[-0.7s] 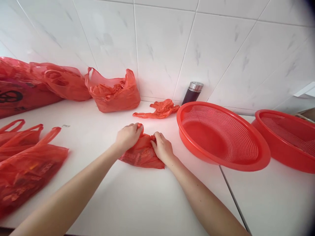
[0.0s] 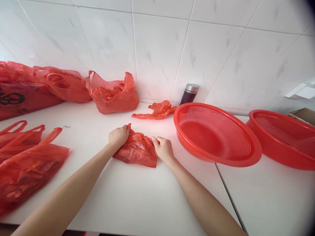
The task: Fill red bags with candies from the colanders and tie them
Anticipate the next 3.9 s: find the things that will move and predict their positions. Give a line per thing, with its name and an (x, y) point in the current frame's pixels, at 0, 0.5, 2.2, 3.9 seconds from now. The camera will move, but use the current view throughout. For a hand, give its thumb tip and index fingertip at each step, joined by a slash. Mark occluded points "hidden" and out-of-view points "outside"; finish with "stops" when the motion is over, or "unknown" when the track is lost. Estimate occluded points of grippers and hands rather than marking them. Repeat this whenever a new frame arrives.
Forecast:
red plastic bag with candies: (137, 149) (135, 142) outside hidden
right hand: (153, 137)/(159, 147) (159, 133)/(158, 141) (104, 171)/(107, 172) (105, 172)/(107, 174)

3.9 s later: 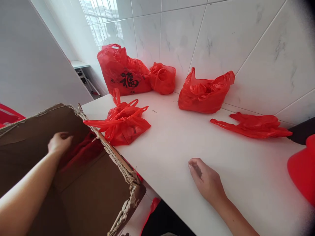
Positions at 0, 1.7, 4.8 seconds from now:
tied red candy bag: (126, 129) hidden (83, 149)
tied red candy bag: (121, 112) (121, 112) (89, 174)

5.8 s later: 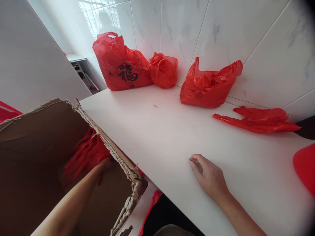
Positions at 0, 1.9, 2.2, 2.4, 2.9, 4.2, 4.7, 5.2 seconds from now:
thin red plastic bag: (261, 121) (261, 121) (261, 121) (261, 121) (229, 113) (283, 225) (291, 223) (266, 195)
crumpled red plastic bag: hidden hidden hidden hidden (234, 111) (251, 131) (246, 125) (246, 125)

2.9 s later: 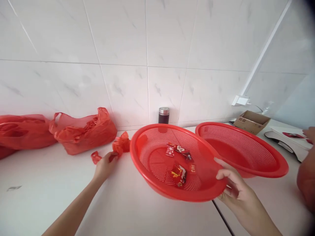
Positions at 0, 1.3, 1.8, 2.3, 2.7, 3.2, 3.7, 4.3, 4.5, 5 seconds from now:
red plastic colander: (178, 163) (186, 149) stops
thin red plastic bag: (118, 146) (154, 226) (158, 217) (142, 208) (135, 232) (133, 226) (132, 220) (146, 206) (147, 205) (142, 217)
crumpled red plastic bag: (124, 141) (131, 153) (126, 151) stops
left hand: (120, 154)/(119, 154) (129, 154)/(133, 147) (137, 197)/(135, 209) (102, 164)/(103, 170) (116, 168)/(119, 170) (117, 168)/(120, 172) (117, 168)/(120, 172) (113, 164)/(120, 170) (114, 165)/(120, 171) (100, 169)/(111, 170)
right hand: (213, 188)/(216, 181) (170, 202)/(164, 202) (205, 185)/(200, 182) (179, 223)/(180, 227) (160, 230)/(162, 234) unknown

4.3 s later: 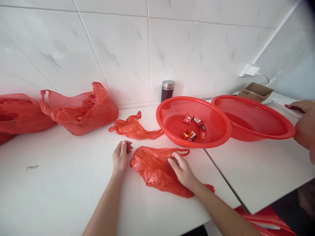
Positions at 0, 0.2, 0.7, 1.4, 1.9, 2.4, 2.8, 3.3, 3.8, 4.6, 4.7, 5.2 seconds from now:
thin red plastic bag: (158, 169) (161, 171) (159, 177) (164, 192) (162, 185) (150, 205) (172, 215) (161, 184) (165, 193) (171, 197) (172, 193) (173, 194)
gold, red and black candies: (190, 135) (190, 135) (190, 135) (190, 135) (190, 135) (190, 135) (190, 135) (190, 135) (190, 135) (175, 172) (166, 189) (165, 187)
left hand: (124, 140)/(131, 145) (125, 142)/(131, 145) (114, 145)/(123, 146) (124, 205)/(123, 206) (169, 207)/(148, 185) (120, 216)/(120, 213) (142, 198)/(139, 189) (139, 195)/(136, 186) (130, 209)/(135, 183) (142, 203)/(130, 177) (146, 203)/(132, 176) (148, 205)/(137, 178)
right hand: (170, 159)/(171, 163) (170, 161)/(173, 165) (168, 165)/(169, 168) (188, 155)/(187, 157) (185, 214)/(177, 200) unknown

